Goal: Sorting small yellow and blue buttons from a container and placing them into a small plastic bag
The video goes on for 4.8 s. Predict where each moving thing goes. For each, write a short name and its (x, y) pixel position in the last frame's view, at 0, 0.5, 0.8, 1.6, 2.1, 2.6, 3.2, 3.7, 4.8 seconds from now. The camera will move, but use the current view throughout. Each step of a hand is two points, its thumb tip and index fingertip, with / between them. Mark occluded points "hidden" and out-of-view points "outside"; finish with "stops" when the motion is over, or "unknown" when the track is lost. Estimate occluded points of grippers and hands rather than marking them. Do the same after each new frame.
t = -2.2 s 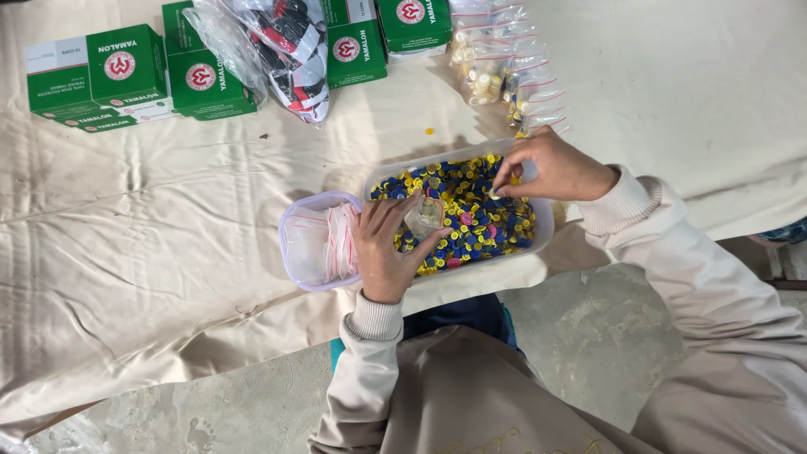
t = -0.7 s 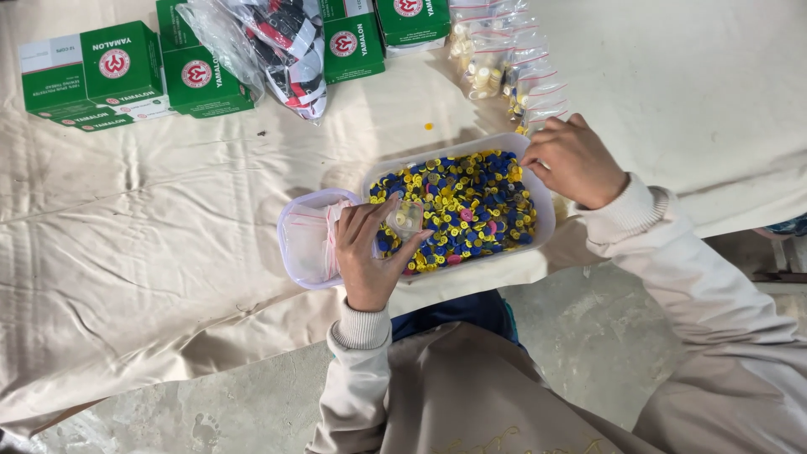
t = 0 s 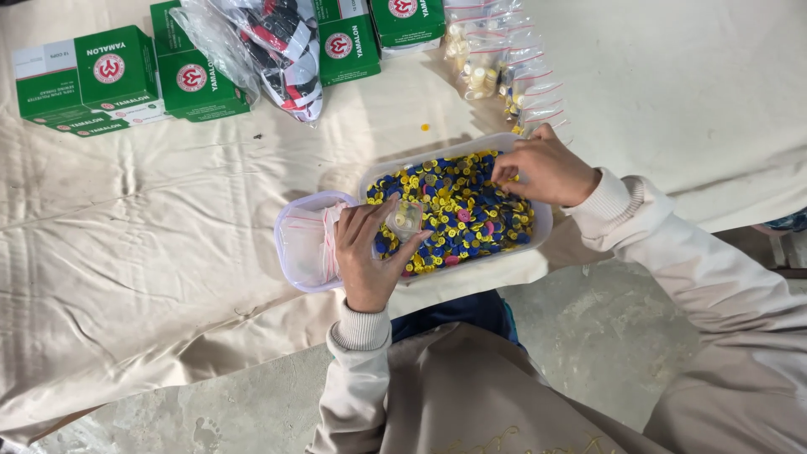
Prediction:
small clear zip bag of pale buttons: (403, 219) (402, 219) (406, 219) (433, 222) (412, 218) (411, 218) (410, 216) (406, 218) (383, 219)
left hand: (428, 228)/(397, 199) (428, 228)/(396, 198) (428, 229)/(397, 200) (456, 233)/(429, 198) (434, 230)/(405, 200) (432, 230)/(403, 201) (432, 229)/(402, 200) (430, 228)/(397, 199) (407, 227)/(372, 199)
right hand: (506, 187)/(503, 185) (508, 199)/(509, 190) (504, 198)/(509, 193) (474, 201)/(465, 190) (478, 231)/(461, 231) (501, 172)/(488, 164) (497, 176)/(493, 172) (484, 218)/(467, 222) (404, 164)/(406, 155)

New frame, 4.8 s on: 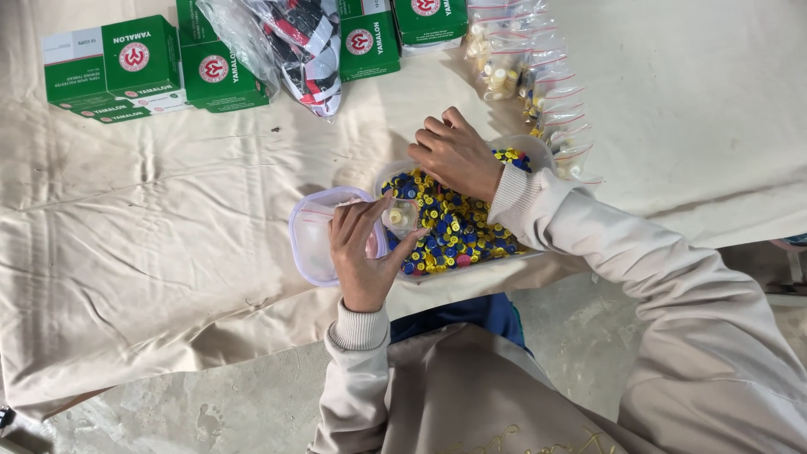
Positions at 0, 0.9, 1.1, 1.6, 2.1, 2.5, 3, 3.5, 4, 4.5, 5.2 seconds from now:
small clear zip bag of pale buttons: (400, 217) (401, 217) (399, 217) (416, 215) (431, 218) (429, 218) (449, 218) (417, 225) stops
left hand: (424, 226)/(390, 197) (426, 227)/(392, 196) (423, 226)/(389, 197) (438, 225)/(406, 193) (452, 230)/(425, 199) (449, 230)/(422, 199) (470, 228)/(445, 197) (439, 236)/(409, 204) (432, 238)/(400, 208) (430, 241)/(397, 211) (433, 239)/(404, 210)
right hand: (421, 162)/(424, 153) (428, 174)/(429, 166) (439, 173)/(433, 165) (446, 170)/(445, 163) (483, 189)/(487, 190) (474, 198)/(477, 196) (464, 215)/(456, 196) (506, 239)/(486, 235) (534, 236)/(513, 243) (511, 161)/(518, 160) (496, 175)/(502, 171)

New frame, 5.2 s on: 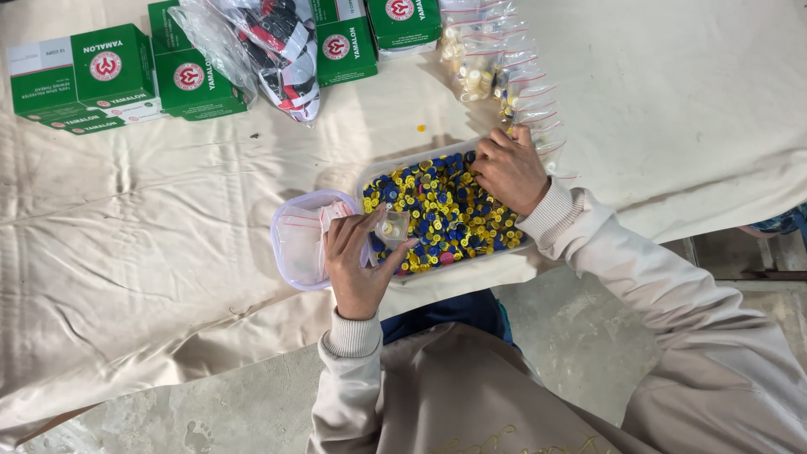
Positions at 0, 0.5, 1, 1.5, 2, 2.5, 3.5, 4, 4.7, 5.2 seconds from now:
small clear zip bag of pale buttons: (392, 227) (398, 225) (424, 218) (415, 217) (414, 214) (414, 215) (425, 208) (404, 210) (406, 210) (422, 212)
left hand: (414, 237)/(383, 209) (419, 234)/(390, 205) (444, 229)/(418, 197) (435, 226)/(409, 198) (432, 224)/(406, 194) (434, 223)/(409, 196) (444, 221)/(419, 189) (426, 221)/(395, 193) (426, 222)/(398, 192) (441, 223)/(417, 192)
right hand: (474, 174)/(481, 169) (477, 179)/(483, 172) (469, 206)/(476, 198) (460, 186)/(459, 187) (455, 191)/(459, 190) (463, 186)/(462, 185) (450, 194)/(445, 185) (451, 220)/(445, 218) (466, 203)/(463, 200) (460, 196)/(457, 199)

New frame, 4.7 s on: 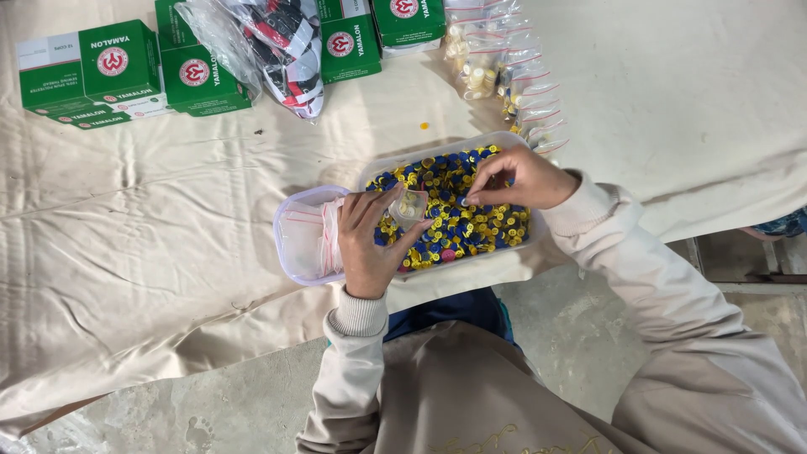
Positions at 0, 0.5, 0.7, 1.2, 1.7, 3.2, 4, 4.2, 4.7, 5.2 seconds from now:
small clear zip bag of pale buttons: (409, 207) (424, 209) (424, 207) (391, 203) (398, 205) (396, 206) (394, 205) (399, 205) (399, 206) (416, 214)
left hand: (428, 219)/(400, 189) (443, 221)/(419, 189) (445, 222)/(418, 187) (416, 219)/(384, 187) (420, 220)/(390, 192) (417, 221)/(388, 191) (417, 221)/(387, 192) (419, 220)/(389, 189) (419, 220)/(389, 189) (437, 228)/(411, 194)
right hand: (468, 201)/(466, 198) (462, 194)/(459, 196) (445, 174)/(437, 168) (452, 203)/(443, 203) (454, 227)/(443, 214) (477, 183)/(467, 173) (470, 183)/(473, 183) (460, 203)/(456, 206) (445, 218)/(450, 217) (477, 199)/(472, 196)

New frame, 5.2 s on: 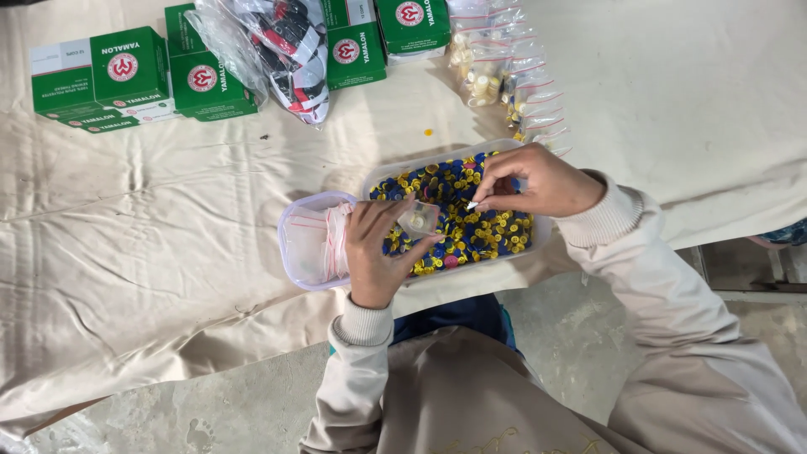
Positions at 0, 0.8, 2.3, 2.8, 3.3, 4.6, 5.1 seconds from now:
small clear zip bag of pale buttons: (419, 219) (439, 212) (486, 88) (487, 87) (482, 99) stops
small clear zip bag with red stripe: hidden hidden hidden hidden (303, 237) (395, 212) (419, 194)
left hand: (439, 234)/(413, 199) (407, 198)/(434, 174) (320, 243)/(321, 230) (334, 242)/(335, 244) (323, 245)/(305, 234) (432, 220)/(431, 238) (367, 209)/(359, 197)
right hand: (480, 205)/(474, 202) (458, 184)/(454, 188) (498, 66)/(497, 76) (493, 75)/(496, 59) (472, 193)/(471, 177) (441, 211)/(429, 213) (449, 204)/(452, 192)

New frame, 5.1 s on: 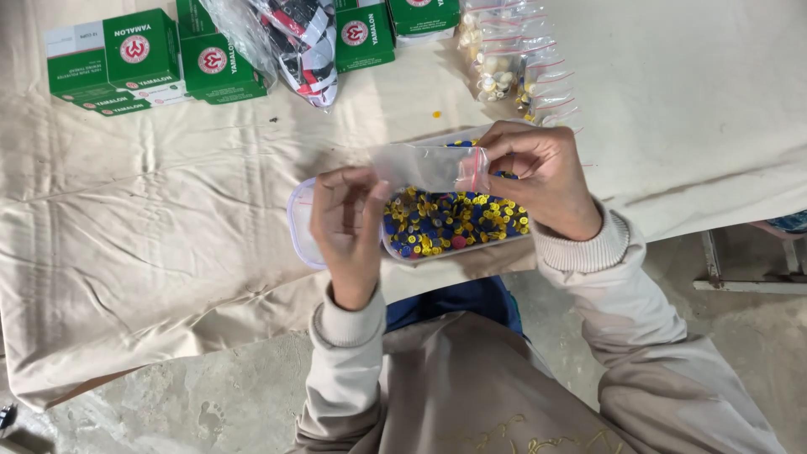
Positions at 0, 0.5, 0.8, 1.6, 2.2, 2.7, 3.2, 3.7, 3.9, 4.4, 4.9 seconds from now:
small clear zip bag with red stripe: (429, 168) (431, 191) (412, 194) (402, 220) (405, 221) (405, 221) (388, 220) (389, 222) (390, 222) (389, 223) (385, 226)
left hand: (377, 183)/(369, 171) (454, 196)/(443, 173) (438, 199)/(407, 175) (431, 225)/(395, 189) (433, 226)/(398, 193) (433, 225)/(399, 193) (416, 226)/(379, 191) (419, 229)/(381, 193) (419, 228)/(381, 192) (417, 230)/(379, 195) (410, 234)/(375, 200)
right hand: (460, 179)/(463, 166) (439, 197)/(453, 182) (464, 182)/(458, 176) (461, 206)/(465, 208) (458, 208)/(461, 209) (479, 197)/(475, 188) (457, 192)/(454, 188) (422, 218)/(425, 211) (421, 213)/(428, 212) (456, 193)/(457, 196) (431, 200)/(431, 197)

